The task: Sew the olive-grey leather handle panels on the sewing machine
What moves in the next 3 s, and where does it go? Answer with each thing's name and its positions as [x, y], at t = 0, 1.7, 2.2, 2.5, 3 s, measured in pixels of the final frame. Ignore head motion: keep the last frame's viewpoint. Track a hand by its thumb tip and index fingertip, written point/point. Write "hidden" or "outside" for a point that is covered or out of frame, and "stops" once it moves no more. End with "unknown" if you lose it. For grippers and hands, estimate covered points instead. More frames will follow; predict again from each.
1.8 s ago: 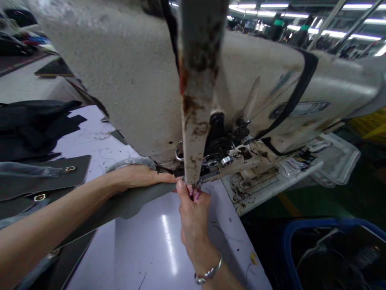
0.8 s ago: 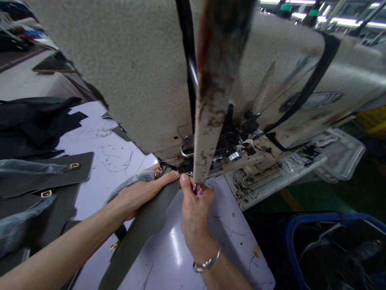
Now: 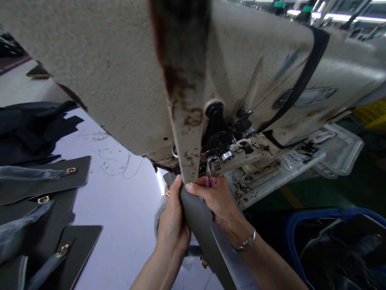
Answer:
olive-grey leather panel with wrapped handle: [198, 230] [192, 228] [195, 232] [196, 224] [189, 212]
pink thread snips: [209, 179] [219, 190] [223, 191] [220, 186] [214, 180]
left hand: [183, 178]/[189, 176] [191, 208]/[185, 201] [184, 191]/[185, 188] [182, 189]/[179, 182] [179, 175]/[179, 170]
right hand: [187, 185]/[192, 191] [198, 199]/[198, 205] [197, 201]/[198, 206] [196, 196]/[197, 199] [191, 181]/[193, 184]

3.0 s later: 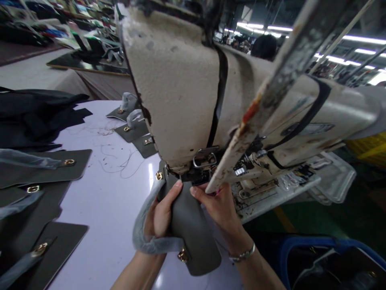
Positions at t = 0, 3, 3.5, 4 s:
olive-grey leather panel with wrapped handle: [186, 222] [162, 200] [166, 203] [173, 203]
pink thread snips: [215, 191] [204, 191] [200, 195] [206, 195]
left hand: [181, 182]/[180, 177] [173, 171]/[176, 166] [178, 179]/[181, 171] [184, 182]/[184, 177]
right hand: [191, 189]/[193, 193] [189, 186]/[184, 198] [184, 189]/[188, 205] [186, 193]/[185, 202]

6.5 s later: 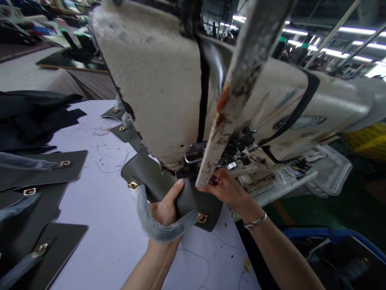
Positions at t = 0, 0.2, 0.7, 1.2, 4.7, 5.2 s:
olive-grey leather panel with wrapped handle: [169, 192] [169, 191] [168, 188] [169, 186] [132, 161] [120, 211]
pink thread snips: [213, 180] [213, 180] [213, 184] [210, 188] [192, 195] [202, 197]
right hand: [199, 183]/[209, 188] [197, 185]/[208, 193] [195, 186]/[202, 193] [191, 185]/[190, 190] [180, 182]/[181, 200] [187, 192]/[190, 206]

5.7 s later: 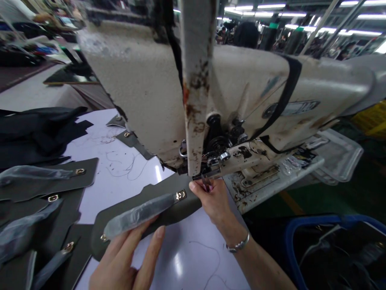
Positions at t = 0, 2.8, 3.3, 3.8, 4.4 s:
olive-grey leather panel with wrapped handle: [145, 211] [130, 200] [132, 203] [143, 226] [198, 234]
pink thread snips: [206, 185] [200, 188] [193, 191] [194, 191] [208, 184]
right hand: [191, 185]/[192, 193] [185, 177]/[177, 195] [185, 175]/[169, 192] [183, 178]/[177, 190] [189, 183]/[191, 190]

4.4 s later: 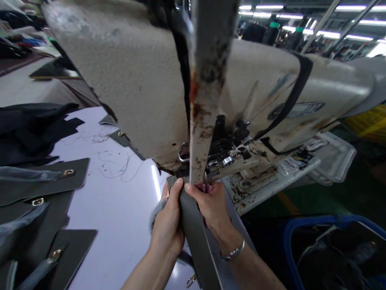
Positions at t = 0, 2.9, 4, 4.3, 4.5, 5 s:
olive-grey leather panel with wrapped handle: [196, 238] [163, 170] stops
olive-grey leather panel with wrapped handle: [37, 178] outside [89, 267] [118, 188] [130, 172] [141, 158]
pink thread snips: [207, 186] hidden [186, 221] [206, 206] [204, 199] [199, 194]
left hand: [182, 181]/[179, 177] [16, 187]/[26, 179] [124, 206]/[125, 195] [134, 172]/[126, 165] [139, 165]/[129, 158] [150, 149]/[145, 142]

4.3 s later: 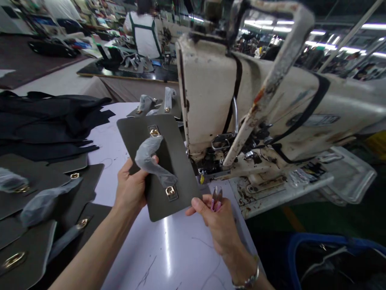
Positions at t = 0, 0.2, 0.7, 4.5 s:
olive-grey leather panel with wrapped handle: [160, 165] [163, 159] [171, 148] [173, 198]
pink thread snips: [217, 200] [215, 194] [211, 188] [218, 186]
left hand: [159, 160]/[152, 154] [163, 154]/[155, 148] [172, 143]/[168, 136] unknown
right hand: [192, 199]/[189, 213] [198, 187]/[191, 201] [198, 175]/[188, 188] [207, 179]/[209, 195]

